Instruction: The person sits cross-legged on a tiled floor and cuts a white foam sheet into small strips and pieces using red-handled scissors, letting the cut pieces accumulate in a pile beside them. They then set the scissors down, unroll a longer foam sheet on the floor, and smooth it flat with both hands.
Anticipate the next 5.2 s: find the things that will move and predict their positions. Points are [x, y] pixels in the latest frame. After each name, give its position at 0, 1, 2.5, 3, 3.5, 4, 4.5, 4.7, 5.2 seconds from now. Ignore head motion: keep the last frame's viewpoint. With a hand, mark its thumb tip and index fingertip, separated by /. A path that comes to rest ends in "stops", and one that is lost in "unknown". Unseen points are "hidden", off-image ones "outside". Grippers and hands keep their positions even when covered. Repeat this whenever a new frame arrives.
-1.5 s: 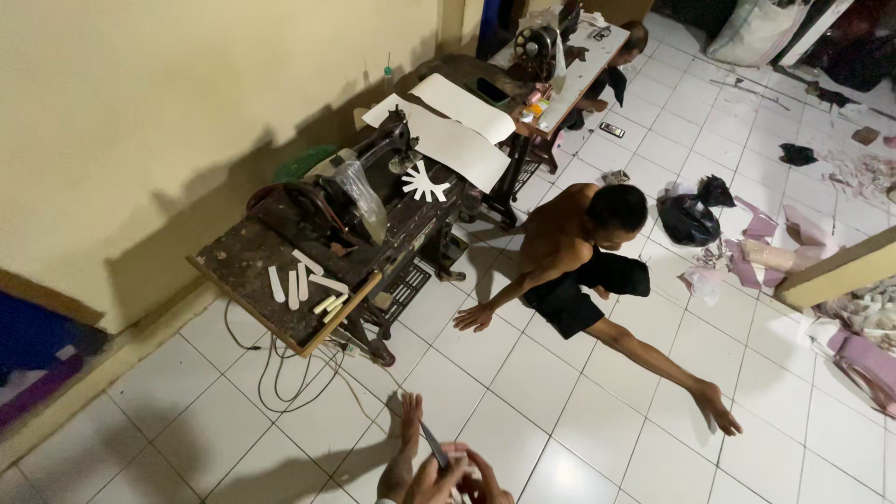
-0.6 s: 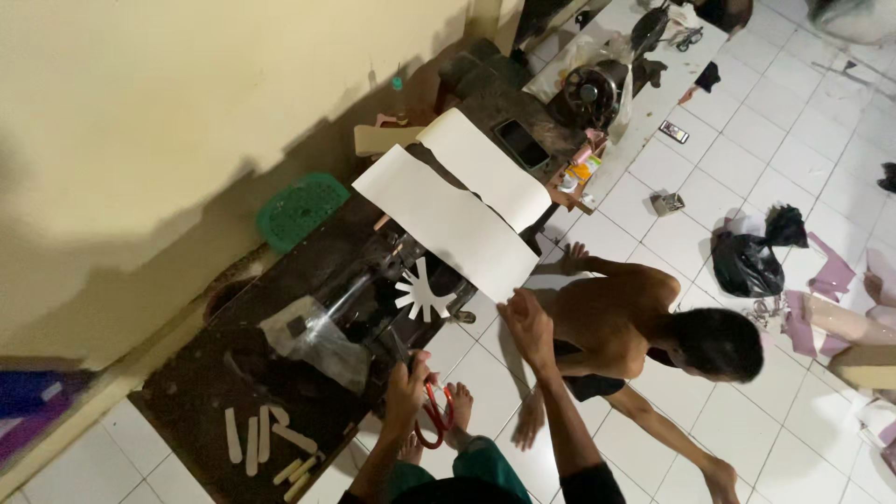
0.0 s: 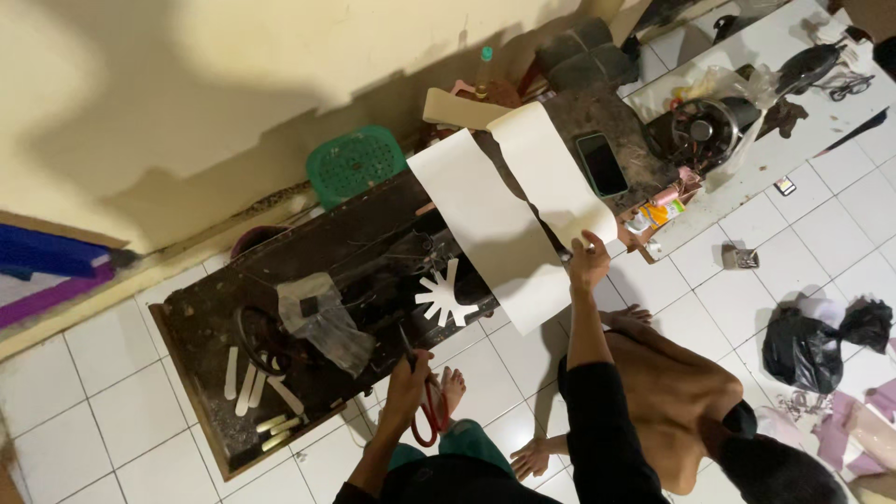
red-handled scissors: [419, 385] [401, 357] outside outside outside outside outside outside outside
wide white foam sheet: [493, 231] [471, 296] outside outside outside outside outside outside outside
narrow pinkish-beige sheet: [552, 175] [541, 261] outside outside outside outside outside outside outside
white fan-shaped cutout: [444, 295] [420, 315] [238, 418] [238, 418] [238, 418] hidden hidden hidden hidden
left hand: [426, 354]/[433, 357] [433, 323]/[431, 321] outside outside outside outside outside outside outside
right hand: [573, 227]/[585, 218] [510, 340]/[532, 324] outside outside outside outside outside outside outside

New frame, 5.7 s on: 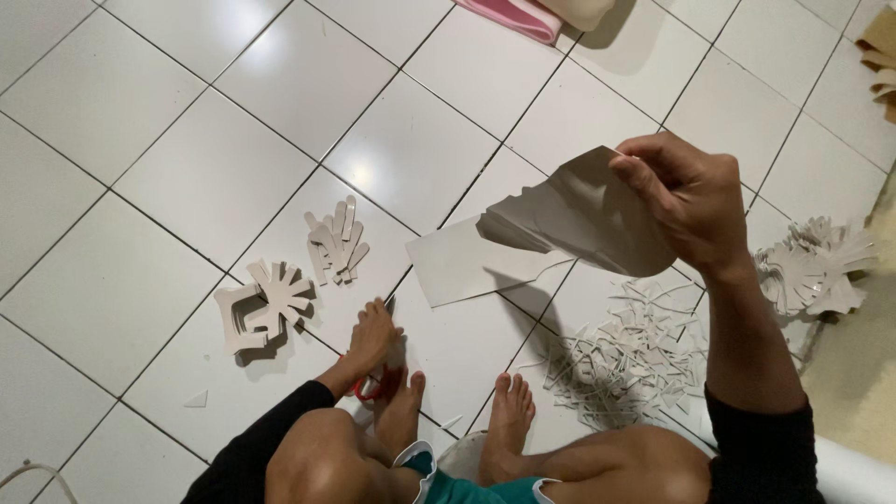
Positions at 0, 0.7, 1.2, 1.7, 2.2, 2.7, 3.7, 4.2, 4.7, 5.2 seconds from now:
red-handled scissors: [381, 357] [363, 350] stops
narrow pinkish-beige sheet: [581, 217] [549, 209] [516, 240] [504, 247] [511, 253] [505, 258] [503, 259] [498, 260] [507, 250] [516, 243]
left hand: [421, 327]/[394, 291] [452, 230]/[454, 232] [440, 264]/[439, 279] [428, 267]/[428, 279] [431, 263]/[428, 274] [426, 269]/[416, 275] [427, 270]/[413, 268] [424, 272]/[407, 260] [433, 263]/[419, 255] [475, 267]/[462, 243]
right hand: [620, 163]/[614, 157] [640, 179]/[656, 188] [588, 199]/[599, 221] [574, 203]/[586, 222] [582, 222]/[595, 242] [575, 227]/[583, 242] [573, 225]/[581, 238] [571, 226]/[579, 235] [583, 219]/[587, 227] [536, 236]/[564, 214]

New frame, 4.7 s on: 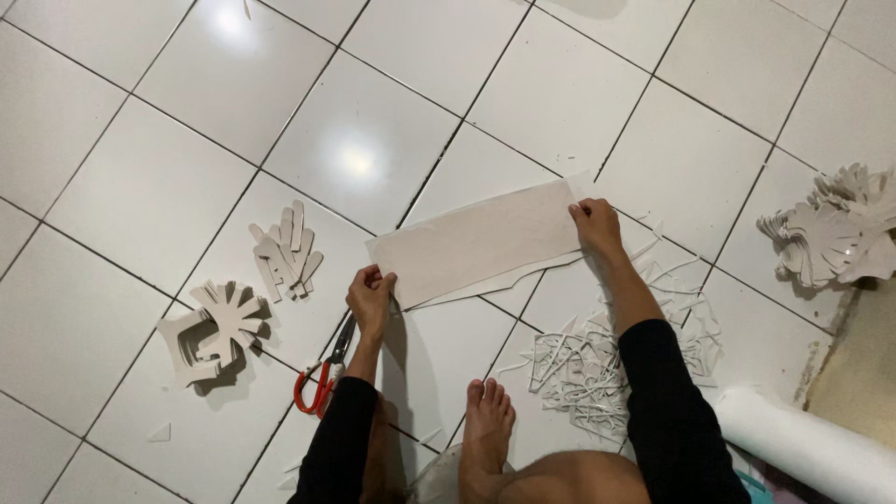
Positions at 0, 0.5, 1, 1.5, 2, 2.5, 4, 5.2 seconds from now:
narrow pinkish-beige sheet: [479, 242] [486, 235] [489, 236] [513, 217] [508, 214] [499, 237] [511, 213] [511, 213]
left hand: [396, 265]/[381, 258] [443, 266]/[423, 241] [469, 251]/[452, 215] [496, 228]/[478, 193] [448, 247]/[421, 212] [435, 298]/[396, 263] [427, 232]/[389, 218] [446, 229]/[420, 202]
right hand: [563, 198]/[570, 206] [507, 224]/[539, 195] [495, 212]/[517, 173] [490, 193]/[528, 153] [481, 203]/[514, 166] [459, 278]/[474, 244] [591, 234]/[629, 217] [530, 146]/[573, 114]

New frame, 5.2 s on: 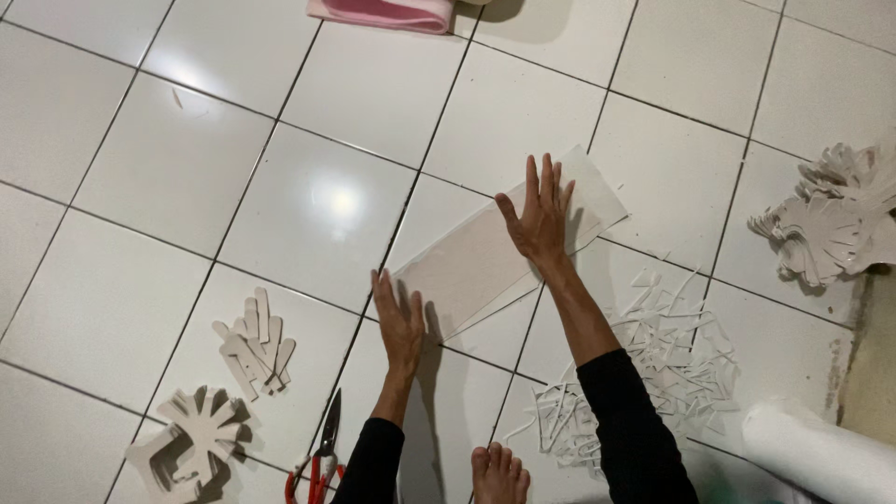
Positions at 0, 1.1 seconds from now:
narrow pinkish-beige sheet: [490, 252] [477, 278]
left hand: [421, 289]/[389, 265] [424, 357]/[423, 386]
right hand: [492, 191]/[531, 148] [377, 358]/[376, 306]

